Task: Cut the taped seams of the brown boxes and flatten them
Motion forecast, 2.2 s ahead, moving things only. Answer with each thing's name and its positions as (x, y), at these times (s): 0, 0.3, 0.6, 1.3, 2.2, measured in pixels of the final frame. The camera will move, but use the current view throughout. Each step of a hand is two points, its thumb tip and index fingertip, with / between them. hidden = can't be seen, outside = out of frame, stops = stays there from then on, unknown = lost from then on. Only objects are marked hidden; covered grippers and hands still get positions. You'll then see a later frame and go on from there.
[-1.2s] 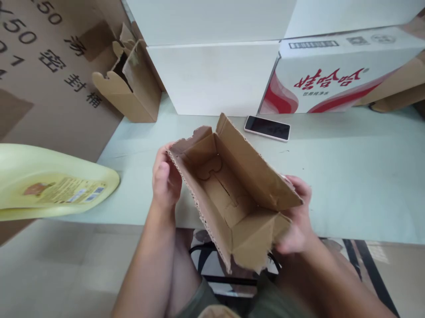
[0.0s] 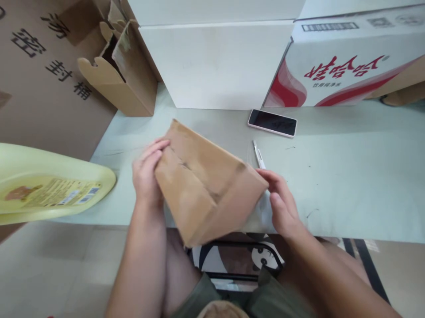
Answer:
small brown taped cardboard box: (207, 184) (211, 136) (228, 154) (210, 176) (219, 177)
white utility knife: (259, 156) (259, 156) (259, 156) (259, 156) (288, 143)
left hand: (164, 149)/(169, 146) (169, 146)/(182, 157) (207, 177)/(208, 201) (184, 167)/(176, 145) (188, 165)/(180, 146)
right hand: (270, 195)/(257, 174) (242, 215)/(237, 178) (273, 189)/(260, 168) (257, 193)/(240, 188) (282, 164)/(288, 154)

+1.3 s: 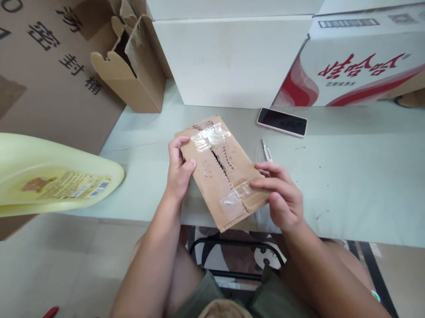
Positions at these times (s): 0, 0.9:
white utility knife: (267, 152) (303, 141)
right hand: (271, 191)/(253, 185) (297, 163)/(303, 153)

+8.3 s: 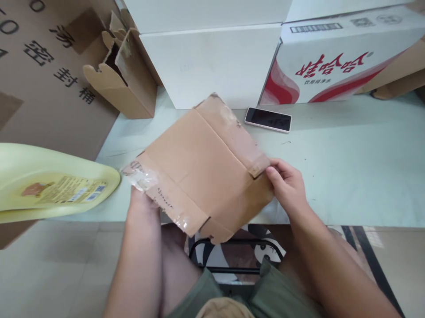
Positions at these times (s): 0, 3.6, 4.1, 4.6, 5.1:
smartphone in a pale case: (268, 119) hidden (261, 125) stops
left hand: (142, 155)/(156, 162) (130, 144)/(154, 150) stops

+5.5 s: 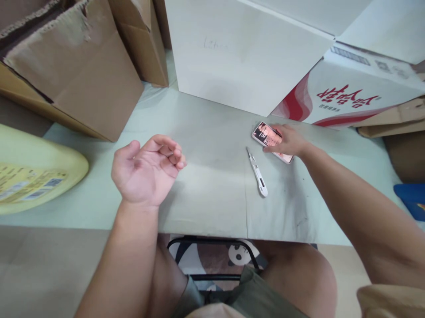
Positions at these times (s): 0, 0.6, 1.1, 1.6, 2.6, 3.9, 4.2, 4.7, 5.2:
small brown cardboard box with tabbed flaps: (75, 73) (75, 73) (75, 73) (75, 73) (75, 73) (240, 205) (257, 202) (240, 198) (236, 131)
smartphone in a pale case: (272, 140) (272, 141) (272, 141) (273, 141) (267, 128) stops
left hand: (135, 131)/(167, 147) (136, 133)/(168, 148) (134, 135)/(169, 147) (132, 134)/(165, 146) (54, 155)/(101, 171) (183, 153)/(168, 160) (168, 154)/(159, 131) (196, 159)/(206, 150) unknown

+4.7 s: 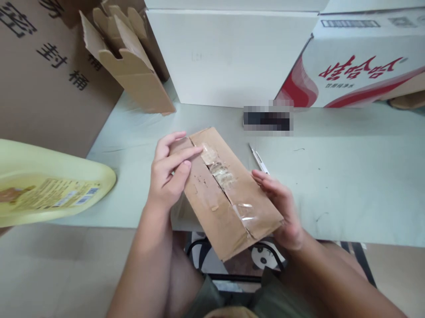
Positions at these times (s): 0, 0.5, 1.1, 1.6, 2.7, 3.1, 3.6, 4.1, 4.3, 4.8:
small brown cardboard box with tabbed flaps: (226, 190) (205, 129) (221, 177) (218, 180) (222, 179) (220, 180) (220, 179) (224, 177) (209, 174) (223, 155)
white utility knife: (259, 161) (259, 161) (259, 161) (259, 161) (274, 193) (284, 213) (292, 224) (317, 173) (268, 168) (264, 166)
right hand: (285, 227)/(260, 184) (245, 216)/(238, 178) (258, 208)/(250, 190) (268, 185)/(260, 176) unknown

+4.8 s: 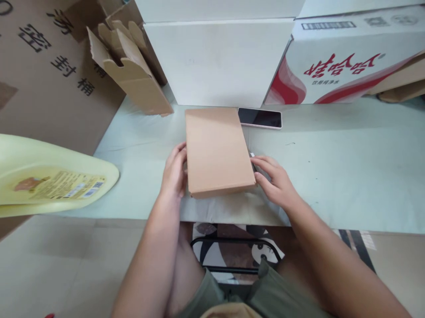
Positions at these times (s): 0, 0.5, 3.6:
small brown cardboard box with tabbed flaps: (218, 152) (221, 146) (207, 155)
left hand: (191, 147)/(190, 146) (173, 146)/(176, 142) unknown
right hand: (253, 172)/(244, 161) (265, 175)/(269, 145) (264, 164)/(261, 168)

